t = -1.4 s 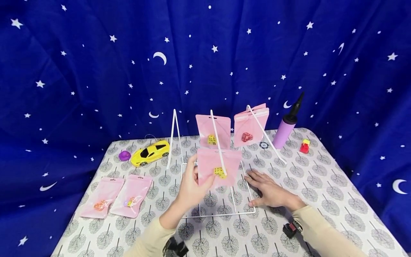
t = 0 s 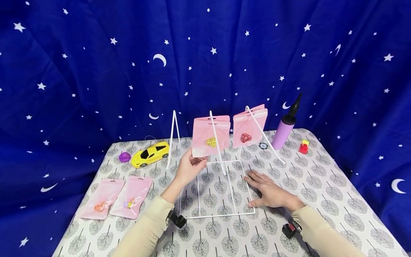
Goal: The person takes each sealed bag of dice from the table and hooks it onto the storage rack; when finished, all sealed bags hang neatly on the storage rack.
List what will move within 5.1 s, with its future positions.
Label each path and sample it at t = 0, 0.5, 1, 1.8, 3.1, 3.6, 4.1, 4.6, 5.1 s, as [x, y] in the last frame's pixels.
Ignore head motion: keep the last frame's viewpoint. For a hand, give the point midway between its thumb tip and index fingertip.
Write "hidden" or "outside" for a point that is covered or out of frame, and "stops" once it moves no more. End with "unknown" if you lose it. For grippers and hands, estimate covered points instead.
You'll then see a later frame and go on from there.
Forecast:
pink bag of multicolored dice: [132, 198] [132, 198] [132, 198] [133, 197] [131, 197] [129, 196] [144, 197] [155, 204] [160, 201]
left hand: [211, 156] [190, 176] [152, 184] [132, 191] [132, 192] [129, 190] [142, 191] [151, 199] [155, 198]

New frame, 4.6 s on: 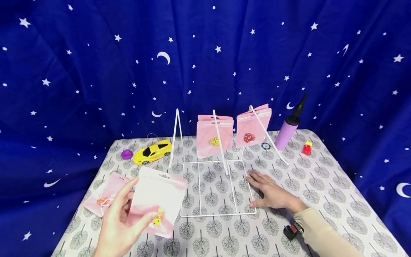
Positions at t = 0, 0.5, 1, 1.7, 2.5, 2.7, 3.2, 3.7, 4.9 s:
pink bag of multicolored dice: [157, 202] [162, 199] [164, 195] [169, 196] [176, 145] [179, 136] [179, 134] stops
left hand: [153, 197] [157, 196] [160, 193] [163, 192] [176, 144] [178, 135] [178, 134] [171, 151] [107, 186]

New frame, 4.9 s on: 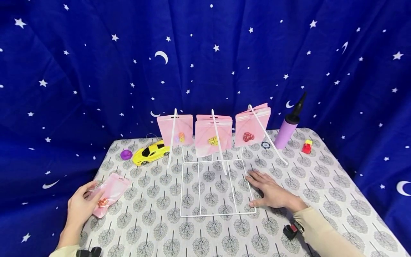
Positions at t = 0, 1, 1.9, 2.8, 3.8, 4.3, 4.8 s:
pink bag of orange dice: [108, 195] [106, 196] [104, 197] [103, 194] [139, 192] [159, 198] [161, 195]
left hand: [107, 187] [108, 193] [105, 191] [104, 185] [137, 182] [156, 186] [160, 183]

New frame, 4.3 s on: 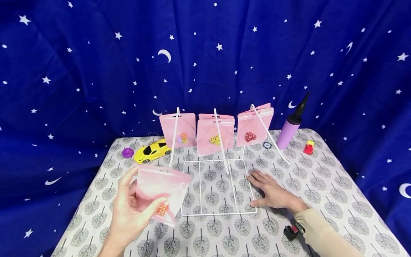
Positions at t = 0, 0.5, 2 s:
pink bag of orange dice: [161, 196] [164, 193] [177, 138]
left hand: [158, 185] [162, 182] [181, 130]

